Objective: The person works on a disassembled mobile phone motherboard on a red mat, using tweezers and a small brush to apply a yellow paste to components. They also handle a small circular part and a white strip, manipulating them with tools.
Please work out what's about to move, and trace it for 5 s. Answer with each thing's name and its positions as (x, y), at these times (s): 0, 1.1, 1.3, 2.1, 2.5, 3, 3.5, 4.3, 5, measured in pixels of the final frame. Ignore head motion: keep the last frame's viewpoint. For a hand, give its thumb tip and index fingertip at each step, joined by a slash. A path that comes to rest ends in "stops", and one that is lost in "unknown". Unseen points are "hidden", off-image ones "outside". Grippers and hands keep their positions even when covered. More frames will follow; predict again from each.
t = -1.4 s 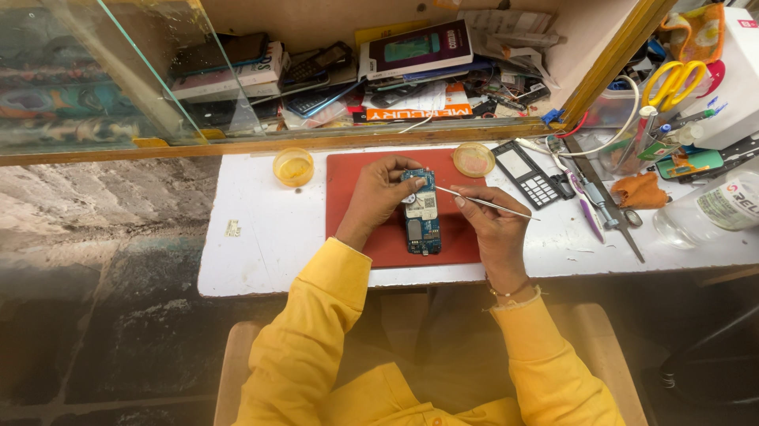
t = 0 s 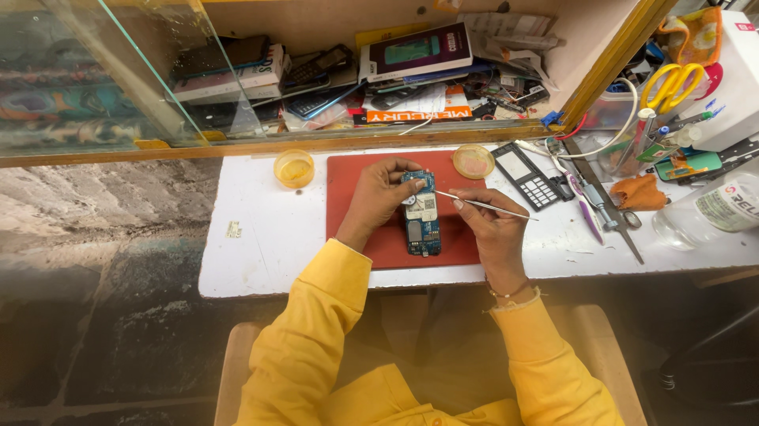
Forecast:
metal tweezers: (486, 206) (517, 195) (533, 186) (504, 206) stops
left hand: (421, 184)/(420, 170) (421, 184)/(418, 172) (418, 187)/(411, 177) (416, 186)/(408, 178) (410, 178)/(405, 172) (401, 170)/(399, 168) (347, 147)/(348, 149) (405, 212)/(392, 194) (402, 206)/(398, 190)
right hand: (458, 203)/(459, 193) (495, 186)/(488, 183) (511, 187)/(508, 181) (529, 201)/(534, 191) (645, 215)/(649, 212) (587, 198)/(588, 187) (509, 228)/(511, 220) (484, 239)/(484, 232) (482, 239)/(483, 233)

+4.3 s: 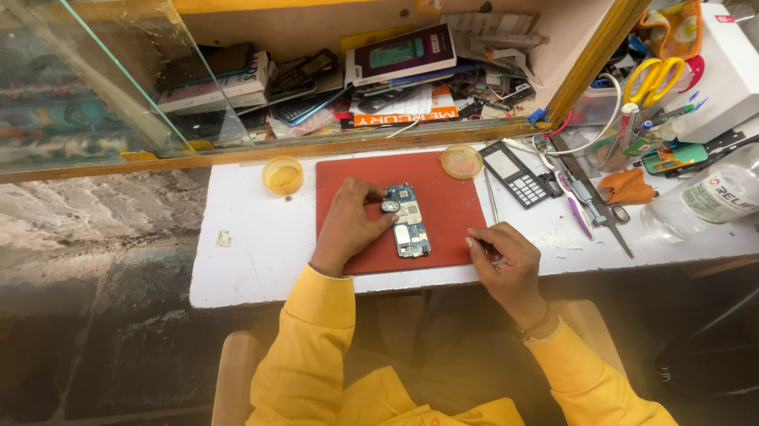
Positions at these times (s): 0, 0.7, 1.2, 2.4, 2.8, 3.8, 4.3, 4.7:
purple and white toothbrush: (573, 202) (573, 202) (573, 202) (398, 202) (395, 199) (366, 210) (425, 193) (393, 247)
small round phone speaker: (390, 206) (382, 201) (367, 179) (364, 169) (359, 174) (346, 262) (344, 260) (334, 244)
left hand: (393, 213)/(379, 196) (390, 208)/(386, 192) (368, 180)/(365, 179) (349, 171)/(359, 158) (349, 176)/(356, 163) (335, 184)/(338, 168) (349, 276)/(350, 247) (346, 255)/(336, 245)
right hand: (471, 238)/(471, 230) (469, 238)/(470, 232) (573, 172)/(579, 165) (405, 212)/(395, 185) (402, 207)/(391, 178) (375, 215)/(367, 188) (425, 208)/(427, 182) (403, 262)/(398, 237)

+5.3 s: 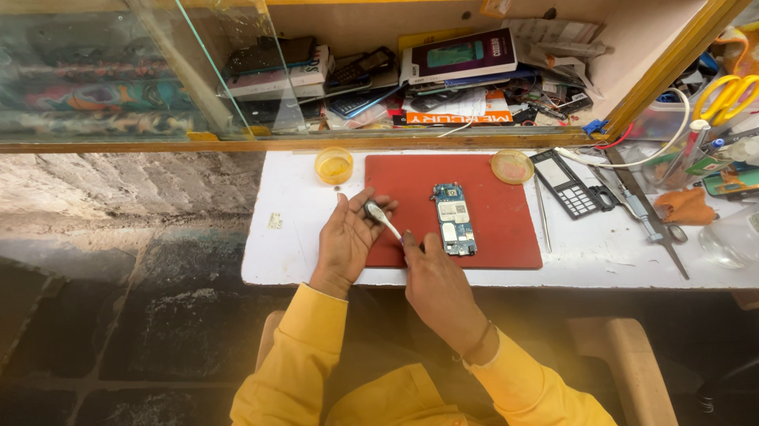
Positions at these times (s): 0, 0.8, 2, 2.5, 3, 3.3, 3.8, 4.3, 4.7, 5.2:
purple and white toothbrush: (408, 246) (411, 247) (407, 262) (394, 261) (393, 261) (414, 257) (411, 261) (411, 267) (388, 269) (427, 244)
small round phone speaker: (372, 212) (372, 213) (366, 223) (362, 226) (359, 226) (365, 226) (364, 224) (365, 227) (363, 226) (383, 226)
left hand: (339, 195)/(375, 189) (334, 195)/(371, 189) (355, 204)/(377, 186) (354, 202)/(376, 183) (352, 201)/(371, 182) (353, 201)/(373, 181) (352, 200)/(373, 181) (353, 202)/(375, 182) (340, 197)/(376, 182) (380, 238)/(381, 184)
right hand: (411, 264)/(409, 235) (420, 264)/(411, 241) (410, 279)/(406, 251) (397, 280)/(392, 249) (395, 281)/(388, 251) (418, 280)/(407, 251) (416, 285)/(408, 256) (418, 279)/(413, 250) (393, 282)/(388, 254) (438, 258)/(423, 232)

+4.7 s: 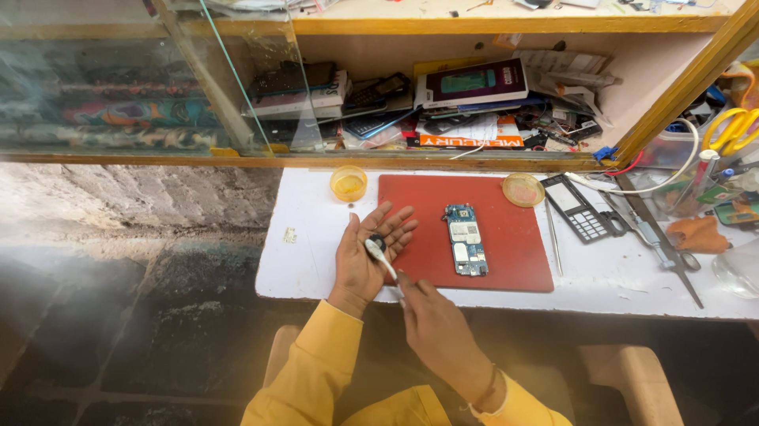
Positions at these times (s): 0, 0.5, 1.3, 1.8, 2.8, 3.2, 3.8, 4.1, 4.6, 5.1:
purple and white toothbrush: (400, 286) (439, 263) (453, 241) (580, 207) (606, 233) stops
small round phone speaker: (376, 244) (396, 244) (399, 250) (400, 239) (417, 250) (427, 245) (417, 248) (415, 250) (409, 248) (408, 248)
left hand: (355, 214)/(390, 201) (393, 256)/(395, 203) (396, 264)/(400, 206) (406, 244)/(404, 210) (426, 250)/(416, 248) (426, 247)/(425, 247) (415, 241)/(409, 248) (415, 242)/(408, 243) (410, 242)/(401, 244) (409, 243)/(398, 244)
right hand: (404, 300)/(400, 272) (450, 278)/(436, 251) (464, 257)/(447, 230) (577, 218)/(586, 200) (464, 252)/(461, 237) (441, 239)/(440, 243) (455, 257)/(484, 225) (461, 249)/(489, 218) (687, 244)/(708, 233) outside

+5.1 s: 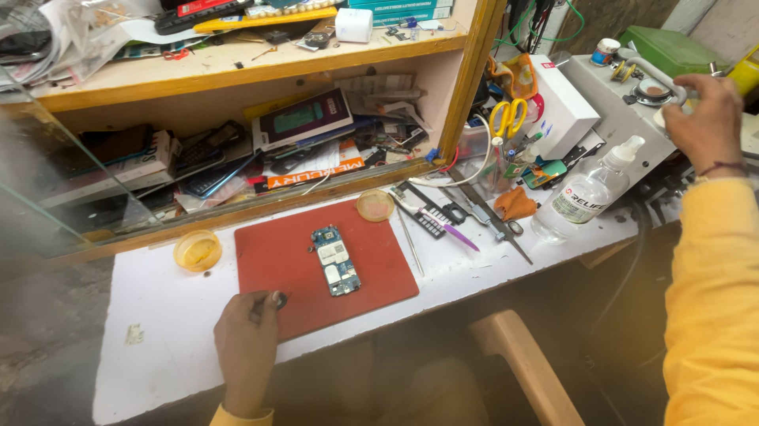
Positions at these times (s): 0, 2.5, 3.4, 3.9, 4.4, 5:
small round phone speaker: (279, 299) (278, 303) (272, 314) hidden hidden hidden
left hand: (277, 295)/(268, 299) (286, 306)/(277, 300) (279, 316)/(271, 309) stops
right hand: (671, 109)/(684, 89) (587, 233)/(625, 229) (412, 298)/(411, 269) (299, 297)/(301, 278) (301, 293)/(298, 287) (297, 296)/(293, 288)

